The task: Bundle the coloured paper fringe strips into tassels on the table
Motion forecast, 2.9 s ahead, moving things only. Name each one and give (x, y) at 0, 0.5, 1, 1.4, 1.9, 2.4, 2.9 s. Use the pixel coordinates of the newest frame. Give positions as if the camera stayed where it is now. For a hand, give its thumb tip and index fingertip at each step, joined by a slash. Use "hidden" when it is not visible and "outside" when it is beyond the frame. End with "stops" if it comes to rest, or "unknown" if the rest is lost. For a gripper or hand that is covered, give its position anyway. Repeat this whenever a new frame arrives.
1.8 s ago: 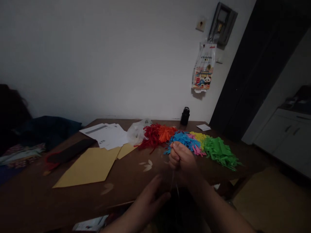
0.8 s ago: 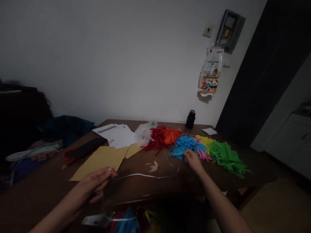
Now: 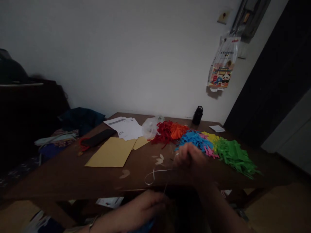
multicoloured paper fringe bundle on white ribbon: (148, 225) (123, 216) (136, 221) (133, 228) (98, 224) outside outside
left hand: (163, 199)/(170, 200) (141, 183)/(139, 192) (157, 188)/(149, 200) (153, 186)/(147, 196) (111, 154)/(97, 164) outside (165, 218)/(169, 214)
right hand: (188, 142)/(186, 160) (224, 139)/(224, 147) (164, 174)/(168, 188) (190, 156)/(190, 165) (190, 160)/(191, 166) (213, 126)/(210, 130) (223, 138)/(218, 140)

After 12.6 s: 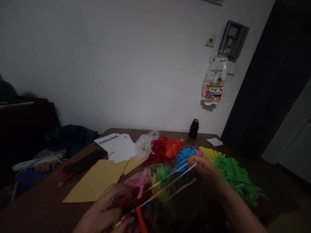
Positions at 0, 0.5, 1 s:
multicoloured paper fringe bundle on white ribbon: (148, 194) (123, 218) (144, 218)
right hand: (188, 160)/(194, 172) (202, 171)/(209, 183) (178, 164)/(183, 178)

